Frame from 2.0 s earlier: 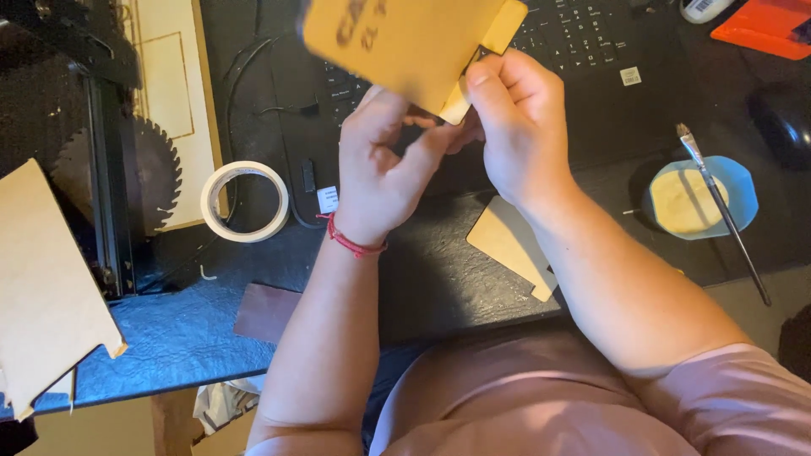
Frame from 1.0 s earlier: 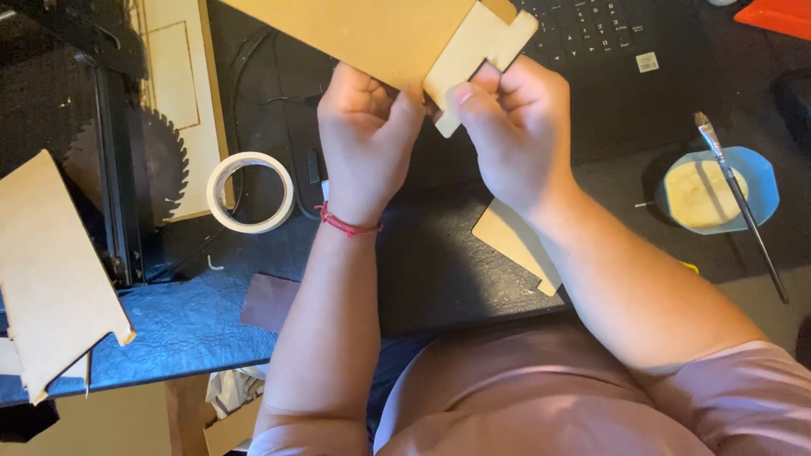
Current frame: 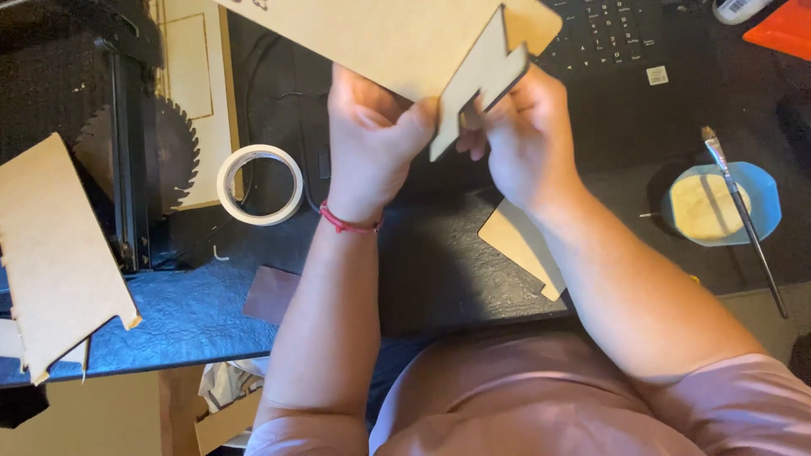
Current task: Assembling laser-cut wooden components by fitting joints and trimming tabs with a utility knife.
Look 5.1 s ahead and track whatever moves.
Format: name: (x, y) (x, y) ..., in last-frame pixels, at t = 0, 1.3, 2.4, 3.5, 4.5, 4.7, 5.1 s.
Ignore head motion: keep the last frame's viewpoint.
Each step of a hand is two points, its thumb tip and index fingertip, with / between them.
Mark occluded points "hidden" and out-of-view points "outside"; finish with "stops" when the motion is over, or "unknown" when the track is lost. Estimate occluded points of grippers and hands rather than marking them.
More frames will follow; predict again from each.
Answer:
wooden panel engraved "Carnicería El Príncipe": (387, 38) (295, 109) (348, 94) (347, 104) (348, 112) stops
plain notched wooden support piece: (475, 76) hidden (456, 8) (468, 12) (500, 43) (506, 43) (508, 39)
yellow utility knife: (698, 276) (698, 276) (513, 189) (533, 155) (551, 169) (558, 167) (560, 167)
left hand: (437, 97)/(394, 45) (386, 72)/(394, 57) (420, 136)/(483, 120) (421, 142)/(488, 127) (435, 150)/(490, 128) stops

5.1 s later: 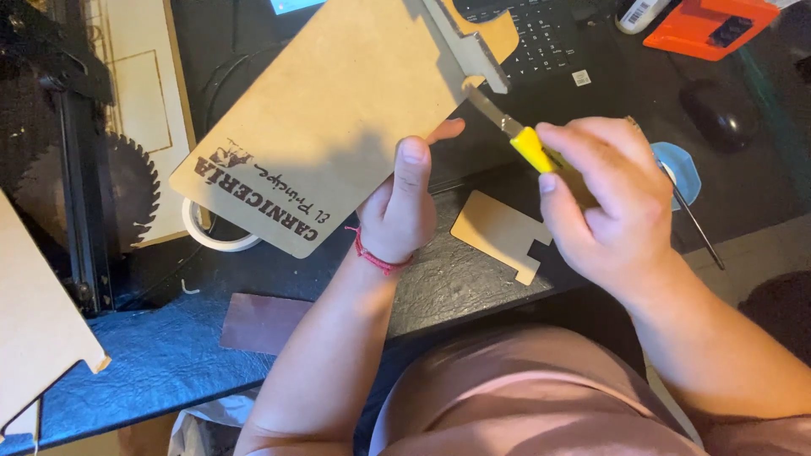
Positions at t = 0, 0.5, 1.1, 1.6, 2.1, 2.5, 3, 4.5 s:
wooden panel engraved "Carnicería El Príncipe": (329, 122) (331, 126) (332, 124) (330, 125) (328, 118) (327, 117) (331, 121) (346, 102)
plain notched wooden support piece: (466, 46) (474, 49) (477, 51) (480, 54) (483, 61) (477, 61) (487, 62) (490, 84)
yellow utility knife: (530, 147) (526, 147) (541, 153) (539, 155) (539, 160) (544, 166) (542, 154) (604, 85)
left hand: (416, 145)/(459, 126) (418, 148)/(461, 127) (418, 146)/(462, 127) (418, 146)/(463, 126) (412, 148)/(463, 133) (407, 150)/(463, 137) (416, 152)/(465, 133) (402, 133)/(467, 142)
right hand: (552, 166)/(547, 131) (549, 164)/(540, 130) (572, 156)/(543, 130) (569, 157)/(540, 133) (568, 164)/(533, 144) (573, 167)/(544, 148) (575, 158)/(544, 137) (553, 76)/(545, 92)

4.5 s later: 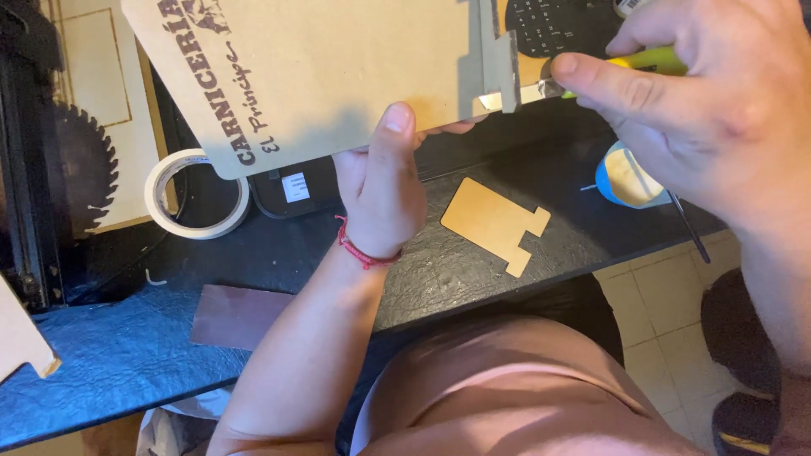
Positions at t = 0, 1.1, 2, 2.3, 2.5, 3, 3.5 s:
wooden panel engraved "Carnicería El Príncipe": (336, 73) (453, 102) (644, 43) (654, 52) (658, 154) (780, 325) outside
plain notched wooden support piece: (499, 61) (514, 216) (568, 166) (552, 167) (571, 130) (690, 143) (789, 230)
yellow utility knife: (621, 68) hidden hidden (588, 214) hidden hidden hidden
left hand: (399, 112)/(469, 126) (472, 175)/(480, 132) (547, 168)/(542, 131) (558, 184)/(550, 148) (579, 218)/(570, 180) (671, 252)/(655, 211) (720, 288)/(684, 289)
right hand: (563, 56)/(555, 73) (554, 264)/(560, 149) (588, 195)/(570, 145) (589, 191)/(578, 150) (585, 214)/(597, 194) (728, 253)/(682, 221) (806, 265)/(799, 238)

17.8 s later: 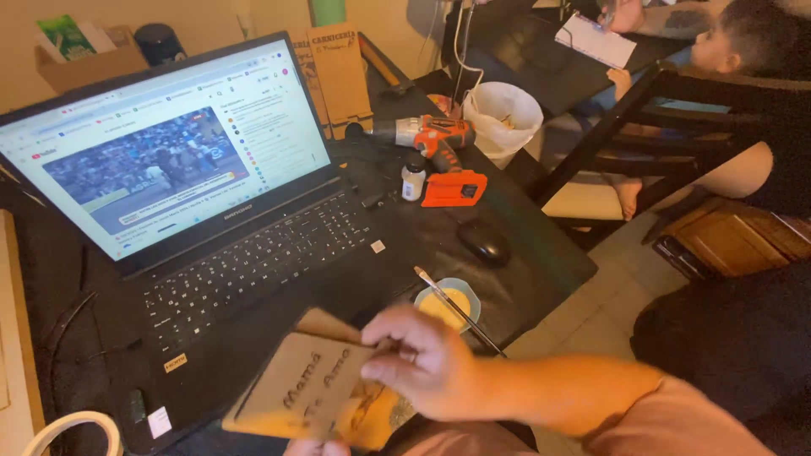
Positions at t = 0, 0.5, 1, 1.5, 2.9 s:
wooden panel engraved with a dachshund: (355, 412) outside (172, 387) (250, 390) (297, 357)
notched wooden piece engraved "Mamá Te Amo": (310, 380) (313, 420) (370, 387) (354, 412) (366, 402)
right hand: (370, 362)/(372, 337) (346, 421)/(357, 387) (410, 393)/(391, 380) (393, 407)/(371, 389) (384, 403)/(378, 370)

